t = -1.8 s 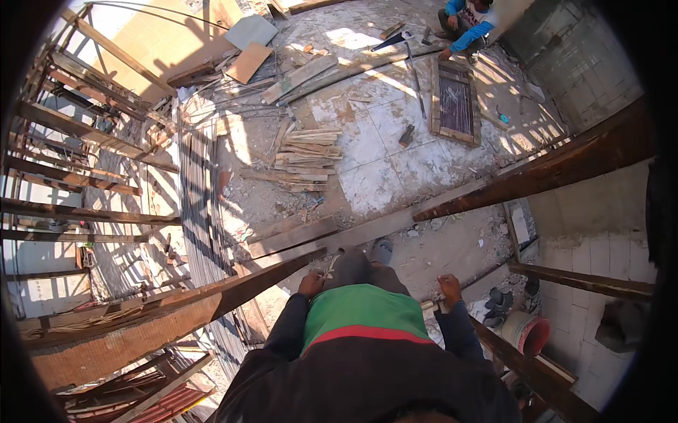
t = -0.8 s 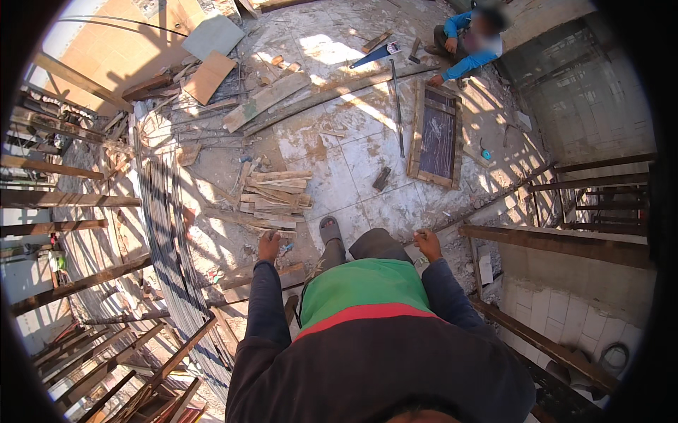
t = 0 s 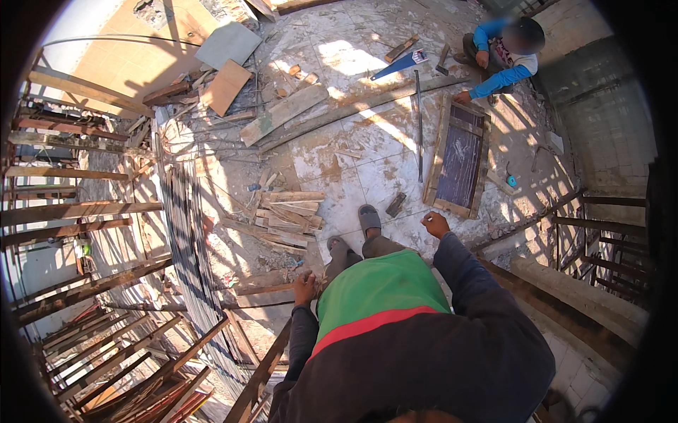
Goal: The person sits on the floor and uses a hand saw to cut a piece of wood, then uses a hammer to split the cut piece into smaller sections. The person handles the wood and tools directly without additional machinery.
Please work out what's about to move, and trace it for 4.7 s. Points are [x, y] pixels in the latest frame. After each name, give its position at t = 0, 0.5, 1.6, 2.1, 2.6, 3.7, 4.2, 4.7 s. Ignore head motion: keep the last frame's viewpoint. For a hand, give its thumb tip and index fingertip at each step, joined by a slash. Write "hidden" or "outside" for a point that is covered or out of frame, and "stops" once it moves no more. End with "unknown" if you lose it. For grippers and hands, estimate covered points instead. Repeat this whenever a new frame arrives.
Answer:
wide grey board with green paint patch: [284, 114] [284, 114] [284, 114] [284, 114] [284, 114] [289, 115] [295, 112] [304, 109]
left hand: [313, 275]/[311, 272] [313, 289]/[313, 288] [311, 291]/[312, 292] [337, 266]/[329, 269] [340, 221]/[337, 215] [327, 127]/[322, 120] [329, 123]/[325, 113] [329, 122]/[323, 113]
right hand: [420, 221]/[425, 220] [398, 215]/[401, 211] [384, 236]/[384, 229] [385, 226]/[387, 218] [401, 161]/[399, 158] [333, 91]/[340, 84] [339, 90]/[339, 93] [355, 83]/[352, 87]

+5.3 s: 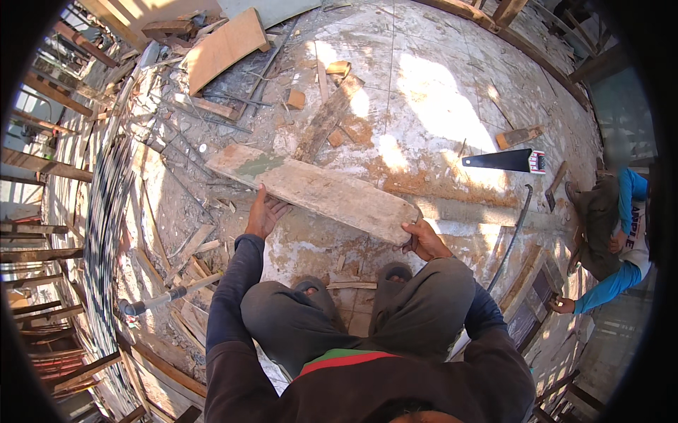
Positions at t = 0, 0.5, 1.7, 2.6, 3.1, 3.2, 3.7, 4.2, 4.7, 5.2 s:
wide grey board with green paint patch: [315, 191] [240, 163] [213, 119] [327, 193] [334, 186] [326, 188] stops
short dark weathered plank: [326, 118] [326, 118] [354, 124] [426, 213] [378, 203] [375, 203] [371, 205] [361, 199] [353, 204] [366, 206]
short pale wooden plank: [208, 298] [208, 298] [208, 298] [208, 298] [208, 298] [208, 298] [208, 298] [208, 298] [220, 308] [238, 319]
left hand: [263, 184]/[274, 189] [205, 178]/[193, 173] [194, 246]/[177, 228] [321, 173]/[324, 160] [310, 221]/[318, 190] [310, 222]/[322, 195] [307, 218]/[311, 193] [201, 326]/[196, 317] [247, 313]/[213, 313] [256, 364]/[227, 352]
right hand: [403, 222]/[399, 214] [382, 206]/[380, 204] [364, 139]/[360, 128] [483, 224]/[476, 224] [428, 201]/[420, 205] [427, 205]/[420, 211] [422, 216]/[439, 193] [421, 213]/[405, 181] [406, 219]/[393, 181] [405, 221]/[415, 195]

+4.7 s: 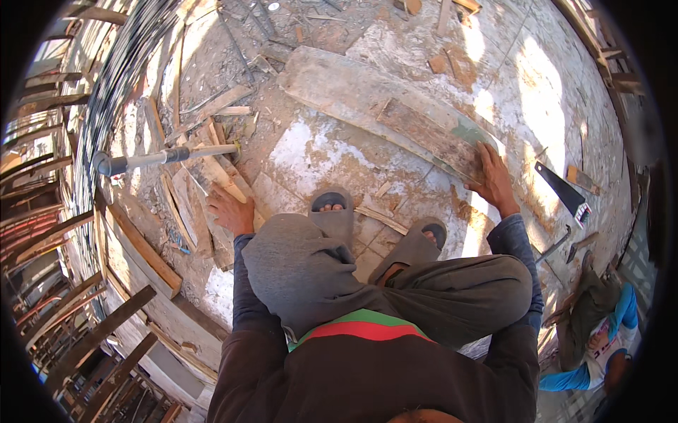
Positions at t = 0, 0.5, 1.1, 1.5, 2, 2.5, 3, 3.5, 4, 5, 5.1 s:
short dark weathered plank: [429, 137] [451, 149] [447, 135] hidden hidden hidden [331, 154] [364, 167] [341, 177] hidden hidden
short pale wooden plank: [225, 182] [230, 207] [433, 151] [432, 146] [433, 148] [416, 165] [381, 180] [462, 121] [463, 118] [441, 140] [454, 143]
left hand: [250, 198]/[212, 185] [240, 265]/[212, 239] [426, 166]/[458, 158] [363, 130]/[384, 97] [380, 136]/[407, 104] [355, 157]/[397, 126] [317, 216]/[309, 173] [341, 191]/[355, 155] [323, 189]/[327, 161] [336, 146]/[355, 128] [375, 142]/[404, 127]
right hand: [470, 186]/[482, 143] [477, 188]/[502, 172] [477, 195]/[494, 163] [466, 191]/[487, 162] [473, 196]/[497, 163] [459, 200]/[476, 169] [446, 191]/[450, 151] [471, 198]/[496, 165] [471, 194]/[493, 165] [470, 196]/[500, 164] [478, 198]/[512, 170]

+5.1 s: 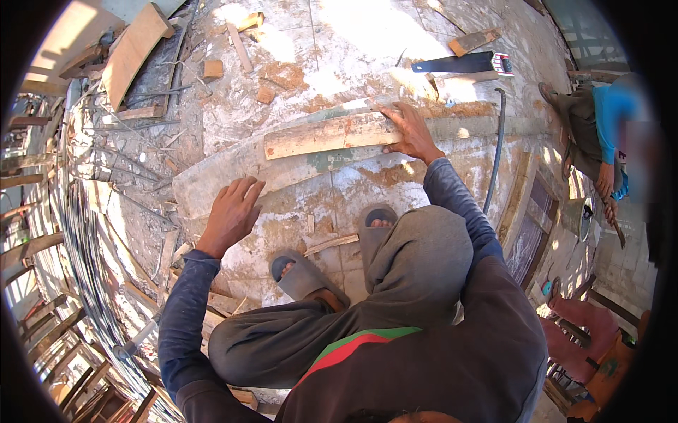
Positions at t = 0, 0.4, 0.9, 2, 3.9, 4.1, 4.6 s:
wide grey board with green paint patch: [278, 164] [278, 164] [278, 164] [274, 158] [243, 174] [234, 175] [235, 166]
short pale wooden plank: [332, 134] [348, 130] [348, 133] [330, 139] [238, 234] stops
small wood sliver: hidden hidden hidden hidden [313, 200] [303, 168] hidden
left hand: [257, 209]/[261, 180] [293, 162]/[290, 126] [295, 167]/[292, 131] [308, 165]/[312, 173] [230, 218]/[211, 209] [226, 216]/[202, 201] [228, 212]/[212, 193]
right hand: [385, 155]/[387, 105] [397, 139]/[408, 123] [408, 135]/[409, 126] [350, 134]/[346, 99] [331, 202]/[325, 196] [323, 177]/[316, 168] [357, 140]/[360, 129]

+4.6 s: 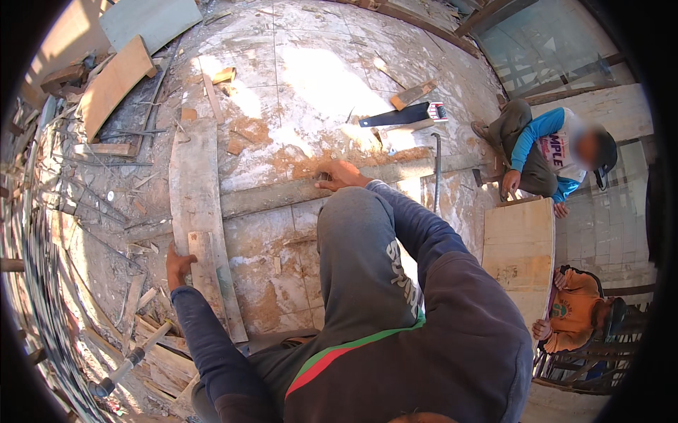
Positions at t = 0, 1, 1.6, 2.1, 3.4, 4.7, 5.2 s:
wide grey board with green paint patch: [197, 217] [165, 232] [186, 226] [195, 226] stops
short pale wooden plank: [206, 275] [186, 281] [200, 281] [206, 291] stops
hand saw with red and white handle: [405, 115] [396, 126] [408, 120] [425, 98] [236, 163] [248, 217] [205, 232]
left hand: [196, 258]/[178, 239] [198, 280]/[183, 284] [213, 267]/[191, 271] [232, 257]/[190, 262] [218, 245]/[189, 252] [195, 250]/[178, 264] [195, 247]/[177, 261]
right hand: [317, 188]/[318, 179] [437, 130]/[434, 121] [459, 128]/[456, 119] [471, 94]/[477, 99] [331, 144]/[326, 152] [312, 221]/[290, 207] [274, 223]/[251, 213]

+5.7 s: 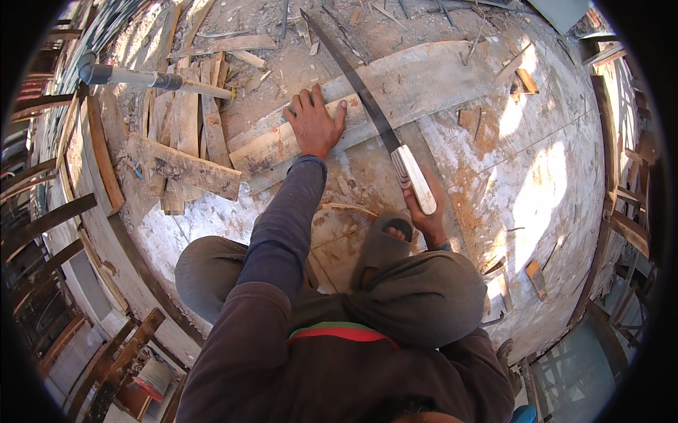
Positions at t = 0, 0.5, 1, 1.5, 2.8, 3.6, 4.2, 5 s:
hand saw with red and white handle: [378, 118] [369, 110] [399, 164] [400, 165] [403, 172] [418, 159] [376, 123] [363, 97]
left hand: [339, 104]/[312, 87] [333, 97]/[304, 86] [334, 101]/[304, 97] stops
right hand: [412, 197]/[416, 173] [392, 184]/[404, 151] [434, 246]/[440, 219] [433, 230]/[437, 204] [432, 224]/[433, 198] [464, 238]/[467, 222] [419, 195]/[418, 160] [402, 166]/[402, 136]

